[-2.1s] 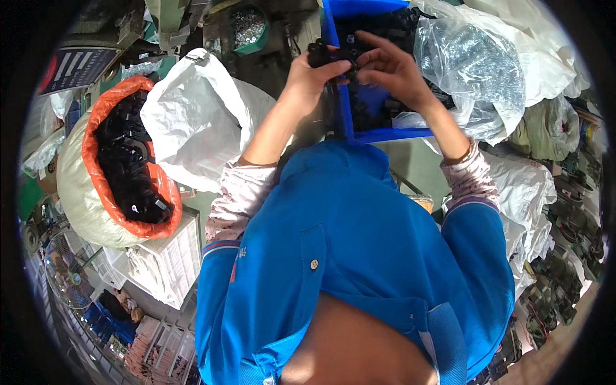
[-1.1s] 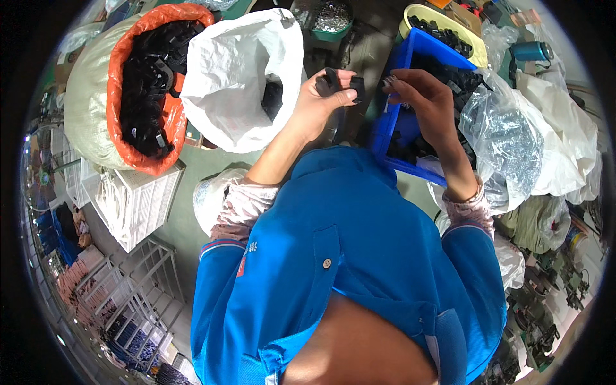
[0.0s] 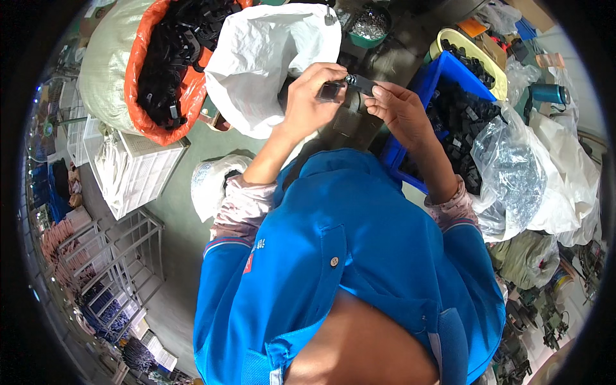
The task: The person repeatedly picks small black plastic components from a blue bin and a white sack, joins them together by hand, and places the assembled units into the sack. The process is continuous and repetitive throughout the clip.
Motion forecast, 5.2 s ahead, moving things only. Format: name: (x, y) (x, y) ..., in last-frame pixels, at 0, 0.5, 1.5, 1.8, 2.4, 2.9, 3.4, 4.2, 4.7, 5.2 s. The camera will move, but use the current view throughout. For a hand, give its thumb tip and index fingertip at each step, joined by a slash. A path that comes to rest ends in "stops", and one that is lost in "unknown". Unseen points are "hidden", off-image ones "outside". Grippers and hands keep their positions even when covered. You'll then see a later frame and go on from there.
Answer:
curved black plastic handle: (330, 90) (333, 93) (326, 114) (334, 120) (343, 125) (347, 122) (352, 112) (355, 100) (329, 84) (333, 53)
small black plastic slider block: (365, 86) (366, 82) (382, 76) (377, 81) (381, 84) (375, 91) hidden hidden hidden hidden
small metal coil spring: (350, 80) (351, 80) (369, 78) (366, 90) (372, 97) hidden hidden hidden hidden hidden
black plastic end piece: hidden hidden hidden hidden hidden hidden hidden hidden (464, 42) (370, 46)
left hand: (343, 87)/(346, 75) (343, 90)/(345, 76) (332, 89)/(344, 85) (347, 108)/(357, 94) (357, 114)/(368, 100) (359, 112)/(368, 99) (369, 105)/(368, 93) (356, 102)/(340, 108) (339, 78)/(327, 86) (334, 67)/(321, 68)
right hand: (378, 88)/(366, 85) (380, 84)/(369, 80) (398, 75)/(386, 67) (393, 76)/(386, 71) (392, 80)/(386, 74) (384, 87)/(379, 83) (382, 95)/(377, 90) (452, 46)/(458, 45) (465, 45)/(465, 44) (388, 47)/(379, 35)

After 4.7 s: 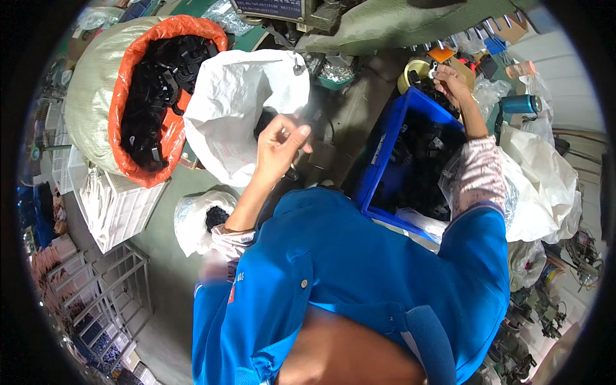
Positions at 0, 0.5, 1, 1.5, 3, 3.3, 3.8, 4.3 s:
curved black plastic handle: (300, 135) (304, 103) (300, 101) (295, 74) (294, 67) (293, 68) (289, 69) (243, 108)
black plastic end piece: (434, 72) (338, 95) (331, 97) (322, 75) (325, 66) (332, 72) (316, 67) (264, 99)
left hand: (309, 128)/(298, 137) (305, 116)/(292, 118) (298, 114)/(289, 108) (285, 87)/(296, 65) (284, 80)/(286, 73) (283, 81)/(285, 74) (282, 81)/(283, 73) (230, 78)/(230, 66)
right hand: (435, 76)/(435, 74) (355, 96)/(347, 82) (332, 105)/(329, 87) (317, 85)/(319, 72) (323, 74)/(325, 67) (353, 75)/(349, 69) (347, 77)/(349, 63) (368, 73)/(368, 68)

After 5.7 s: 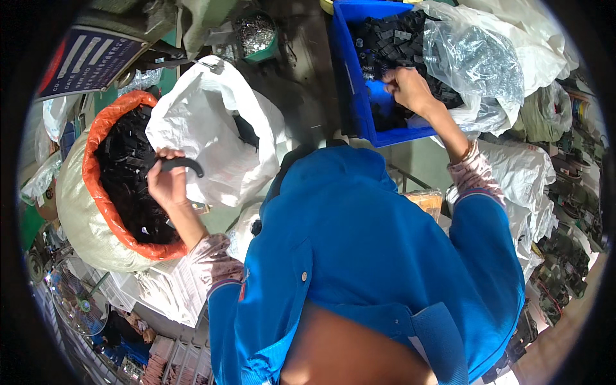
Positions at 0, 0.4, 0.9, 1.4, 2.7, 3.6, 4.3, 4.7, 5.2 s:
curved black plastic handle: (178, 163) (314, 91) (323, 103) (310, 103) (271, 122) (265, 116) (292, 133) (308, 134) (306, 138)
small black plastic slider block: hidden (392, 84) (358, 110) (341, 101) (304, 102) (305, 86) (310, 63) (310, 67) (309, 76)
small metal coil spring: hidden hidden hidden hidden (287, 95) (291, 96) (305, 77) (305, 82) (308, 94)
left hand: (159, 163)/(159, 149) (343, 94)/(343, 85) (350, 102)/(342, 92) (339, 99)/(332, 92) (295, 102)/(276, 95) (289, 100)/(282, 101) (280, 118)/(290, 101) (299, 117)/(304, 101) (307, 117)/(307, 94)
right hand: (382, 89)/(381, 83) (400, 93)/(397, 80) (377, 115)/(372, 103) (367, 65)/(361, 58) (314, 101)/(299, 94) (315, 84)/(301, 73) (323, 48)/(305, 49) (322, 50)/(308, 49) (315, 64)/(306, 61)

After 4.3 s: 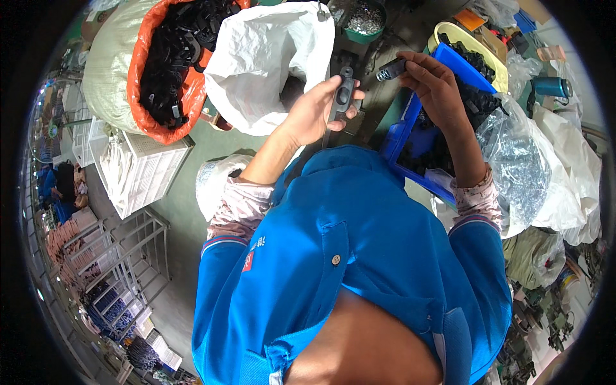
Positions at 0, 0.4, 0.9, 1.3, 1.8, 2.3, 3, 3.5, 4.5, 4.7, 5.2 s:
curved black plastic handle: (339, 106) (350, 116) (347, 118) (351, 113) (372, 89) (336, 88) (343, 47) (314, 45) (314, 13) stops
small black plastic slider block: (395, 68) (392, 70) (387, 76) (380, 81) hidden hidden hidden hidden hidden hidden hidden
small metal coil spring: (382, 75) (380, 78) (375, 88) hidden hidden hidden hidden hidden hidden hidden hidden
black plastic end piece: hidden hidden hidden hidden hidden hidden (423, 33) (349, 41) (344, 15) (353, 21) (343, 18)
left hand: (341, 87)/(357, 83) (355, 98)/(367, 90) (361, 101)/(374, 88) (365, 96)/(374, 87) (374, 83)/(367, 86) (335, 82)/(326, 92) (346, 59)/(333, 62) (316, 58)/(300, 58) (311, 22)/(316, 7) (312, 28)/(322, 13) (304, 24)/(304, 18)
right hand: (413, 65)/(399, 56) (411, 65)/(401, 58) (398, 71)/(393, 64) (391, 78)/(388, 74) (414, 70)/(405, 64) (445, 39)/(442, 38) (435, 37)/(429, 24) (352, 47)/(352, 35) (340, 23)/(342, 14) (343, 25)/(346, 22) (379, 42)/(381, 34)

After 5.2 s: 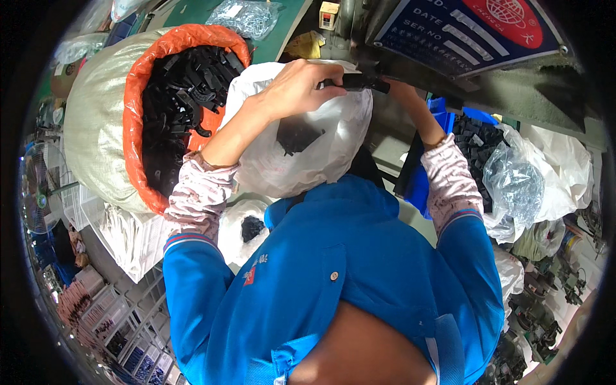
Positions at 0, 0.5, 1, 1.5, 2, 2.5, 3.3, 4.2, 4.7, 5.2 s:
curved black plastic handle: hidden hidden hidden (185, 86) (250, 131) (400, 150) (447, 154) (436, 180) (416, 182) (398, 155)
small metal coil spring: hidden hidden hidden hidden hidden hidden (468, 174) (460, 181) (450, 160) (424, 161)
small black plastic slider block: hidden hidden hidden hidden hidden hidden hidden hidden (434, 159) (416, 169)
left hand: (339, 93)/(335, 84) (345, 104)/(339, 86) (201, 88)/(207, 74) (188, 83)/(179, 75) (223, 116)/(231, 105) (413, 158)/(408, 150) (455, 168)/(451, 167) (452, 172)/(445, 178) (432, 150)/(430, 146) (422, 168)/(416, 150)
right hand: (382, 80)/(382, 70) (391, 77)/(391, 70) (398, 79)/(398, 78) (386, 89)/(382, 82) (367, 101)/(370, 92) (439, 160)/(435, 149) (479, 175)/(474, 164) (462, 180)/(461, 170) (456, 167)/(452, 158) (435, 162)/(429, 155)

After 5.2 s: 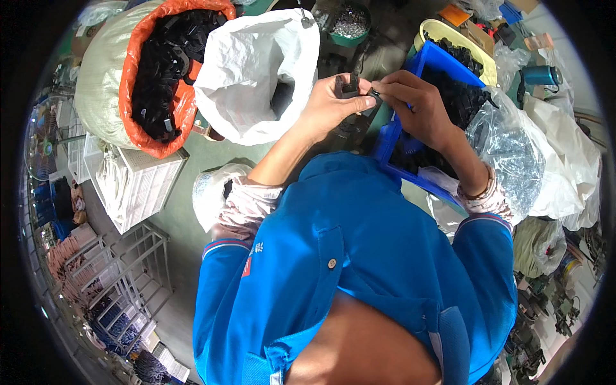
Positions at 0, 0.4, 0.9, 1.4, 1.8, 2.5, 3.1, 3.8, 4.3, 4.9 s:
curved black plastic handle: (345, 88) (325, 82) (329, 85) (331, 102) (336, 125) (344, 123) (351, 111) (348, 93) (329, 59) (307, 55)
small metal coil spring: (372, 92) (346, 74) (350, 85) (352, 81) (368, 78) (368, 97) hidden hidden hidden hidden
small black plastic slider block: (367, 104) (353, 91) (364, 86) (365, 81) (381, 73) (379, 85) hidden hidden hidden hidden
black plastic end piece: hidden hidden hidden hidden hidden hidden hidden hidden (434, 30) (337, 46)
left hand: (372, 102)/(368, 86) (353, 84)/(345, 74) (344, 85)/(341, 83) (338, 77)/(339, 80) (347, 107)/(354, 91) (363, 114)/(367, 100) (372, 106)/(368, 94) (352, 96)/(338, 104) (334, 69)/(317, 77) (307, 68)/(291, 69)
right hand: (387, 96)/(377, 85) (369, 93)/(367, 79) (378, 88)/(370, 81) (380, 84)/(372, 75) (396, 70)/(386, 61) (387, 83)/(384, 77) (381, 89)/(377, 87) (433, 38)/(440, 45) (447, 23)/(438, 21) (347, 53)/(346, 42)

